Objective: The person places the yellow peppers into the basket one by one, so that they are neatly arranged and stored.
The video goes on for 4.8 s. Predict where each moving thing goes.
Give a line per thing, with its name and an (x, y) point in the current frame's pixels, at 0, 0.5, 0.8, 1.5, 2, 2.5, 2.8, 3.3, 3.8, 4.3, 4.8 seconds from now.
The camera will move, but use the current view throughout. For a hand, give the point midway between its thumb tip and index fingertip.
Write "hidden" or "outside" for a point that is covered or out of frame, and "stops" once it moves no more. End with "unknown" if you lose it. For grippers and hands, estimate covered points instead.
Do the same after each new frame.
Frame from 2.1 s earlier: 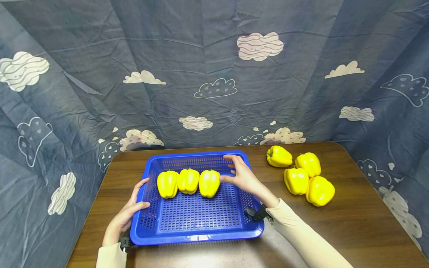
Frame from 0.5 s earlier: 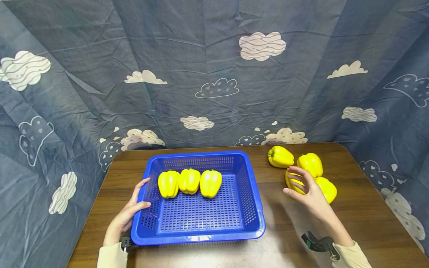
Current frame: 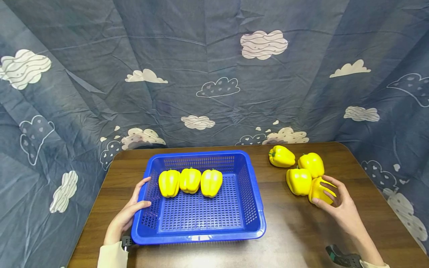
yellow bell pepper: (322, 191) (322, 191) (324, 192) (324, 191) (324, 190) (329, 189) (325, 186) (304, 186) (280, 189) (262, 192) (242, 193)
right hand: (323, 186) (334, 188) (335, 189) (330, 189) (329, 189) (337, 187) (332, 184) (311, 185) (287, 188) (269, 189) (250, 191)

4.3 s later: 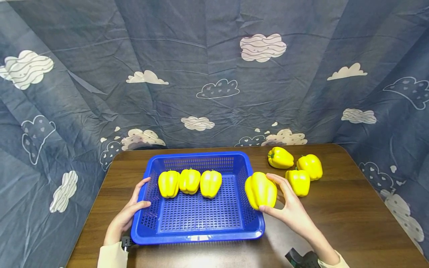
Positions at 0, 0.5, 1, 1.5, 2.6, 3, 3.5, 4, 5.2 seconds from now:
yellow bell pepper: (261, 191) (242, 193) (216, 192) (194, 197) (168, 209) (164, 211) (165, 213) (164, 218) (166, 218)
right hand: (268, 189) (249, 191) (222, 191) (200, 196) (174, 207) (170, 209) (171, 211) (172, 214) (201, 197)

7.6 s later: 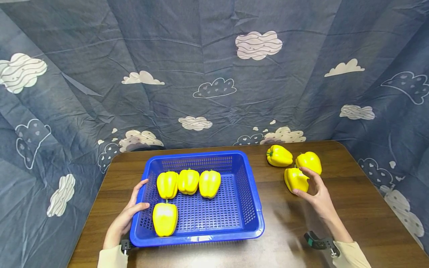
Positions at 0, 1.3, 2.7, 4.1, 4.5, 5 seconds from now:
yellow bell pepper: (296, 180) (296, 181) (285, 179) (250, 191) (240, 194) (225, 202)
right hand: (302, 178) (305, 178) (294, 177) (258, 187) (249, 190) (232, 198)

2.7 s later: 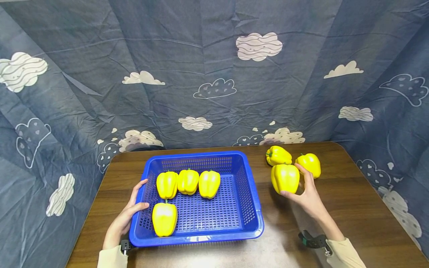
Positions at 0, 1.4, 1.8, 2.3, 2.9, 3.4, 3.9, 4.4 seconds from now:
yellow bell pepper: (285, 179) (250, 191) (240, 194) (225, 202) (204, 210) (192, 211) (187, 212) (187, 216)
right hand: (294, 177) (258, 187) (249, 190) (232, 198) (210, 206) (198, 208) (193, 209) (197, 212)

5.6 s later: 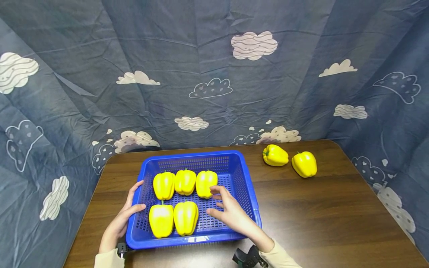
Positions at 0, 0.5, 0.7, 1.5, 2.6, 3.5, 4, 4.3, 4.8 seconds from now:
right hand: (214, 198) (235, 190) (243, 187) (275, 180) (306, 173) (314, 168) (315, 165) (314, 164) (312, 162)

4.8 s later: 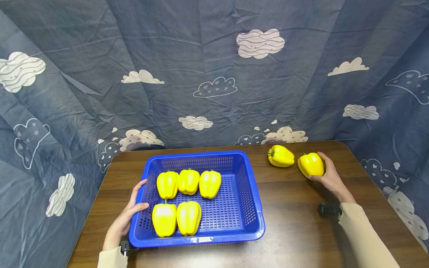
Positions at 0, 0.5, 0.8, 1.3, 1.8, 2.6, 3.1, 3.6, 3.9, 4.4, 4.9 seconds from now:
yellow bell pepper: (311, 165) (310, 165) (310, 164) (303, 167) (288, 167) (271, 170) (256, 179) (242, 192) (232, 201) (223, 206) (215, 207)
right hand: (319, 164) (317, 164) (318, 163) (310, 165) (295, 166) (278, 169) (263, 178) (247, 191) (237, 198) (228, 203) (220, 205)

